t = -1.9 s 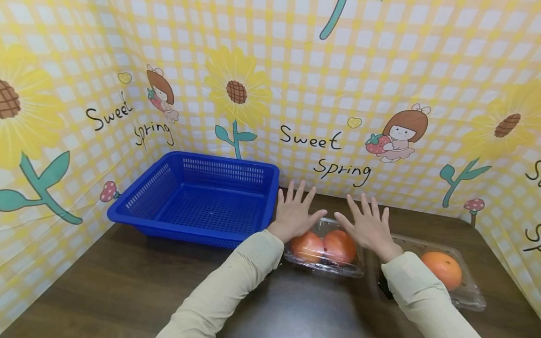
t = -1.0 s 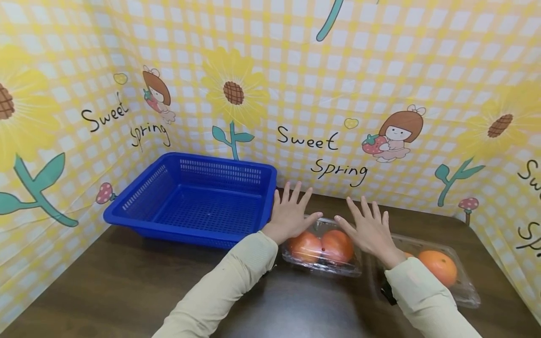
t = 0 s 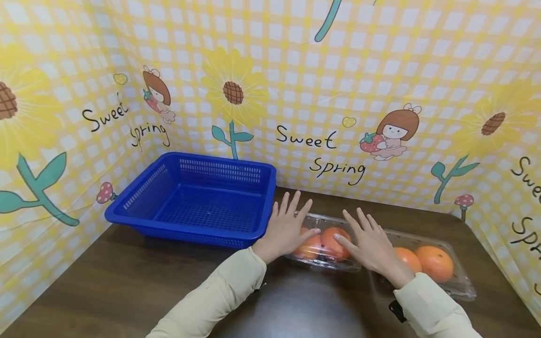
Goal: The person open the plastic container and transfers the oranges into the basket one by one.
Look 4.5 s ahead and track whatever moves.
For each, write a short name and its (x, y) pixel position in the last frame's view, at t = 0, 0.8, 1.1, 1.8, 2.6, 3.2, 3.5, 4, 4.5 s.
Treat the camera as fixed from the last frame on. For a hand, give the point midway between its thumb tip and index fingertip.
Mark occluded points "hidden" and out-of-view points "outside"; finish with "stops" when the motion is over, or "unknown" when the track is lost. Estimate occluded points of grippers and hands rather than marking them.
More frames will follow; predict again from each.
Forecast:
left hand: (306, 214) (303, 236) (301, 241) (296, 244) (293, 245) stops
right hand: (329, 222) (330, 240) (330, 246) (340, 254) stops

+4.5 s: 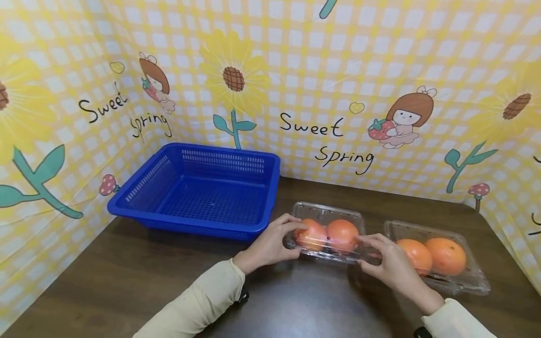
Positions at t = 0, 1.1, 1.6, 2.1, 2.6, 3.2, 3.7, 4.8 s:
left hand: (295, 238) (292, 236) (293, 236) (293, 236) (292, 236) (292, 236) (291, 239) (283, 242)
right hand: (346, 248) (347, 247) (346, 248) (347, 247) (347, 248) (348, 248) (352, 256) (351, 261)

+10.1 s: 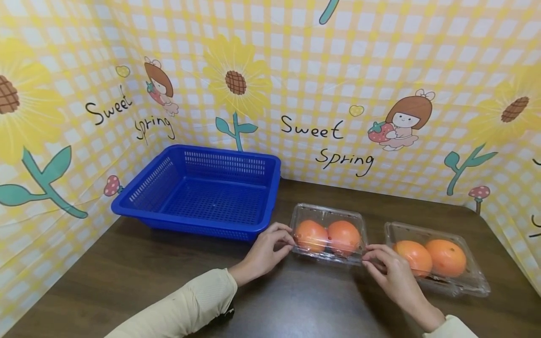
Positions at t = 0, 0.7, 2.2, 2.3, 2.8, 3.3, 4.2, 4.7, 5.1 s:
clear plastic clamshell container: (328, 234) (329, 233) (329, 232) (330, 232) (329, 229) (328, 226) (329, 222) stops
left hand: (284, 245) (285, 241) (290, 211) (290, 208) (293, 194) (293, 184) (294, 168) stops
right hand: (353, 261) (356, 255) (361, 227) (361, 225) (361, 212) (363, 198) (361, 181) (360, 177) (360, 177)

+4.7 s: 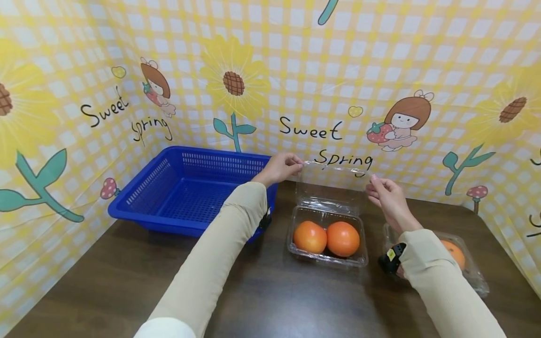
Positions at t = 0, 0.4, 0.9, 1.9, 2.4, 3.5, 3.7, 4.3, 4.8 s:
left hand: (293, 167) (293, 166) (292, 170) (292, 181) (294, 184) (293, 185) (292, 186) (298, 188) (303, 189)
right hand: (359, 178) (359, 178) (357, 179) (354, 183) (352, 190) (353, 196) (352, 197) (351, 201) (349, 208)

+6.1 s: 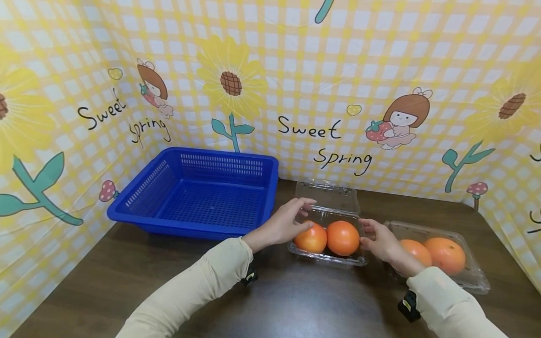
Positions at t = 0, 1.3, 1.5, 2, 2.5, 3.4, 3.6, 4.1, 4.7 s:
left hand: (305, 213) (306, 224) (307, 226) (308, 229) stops

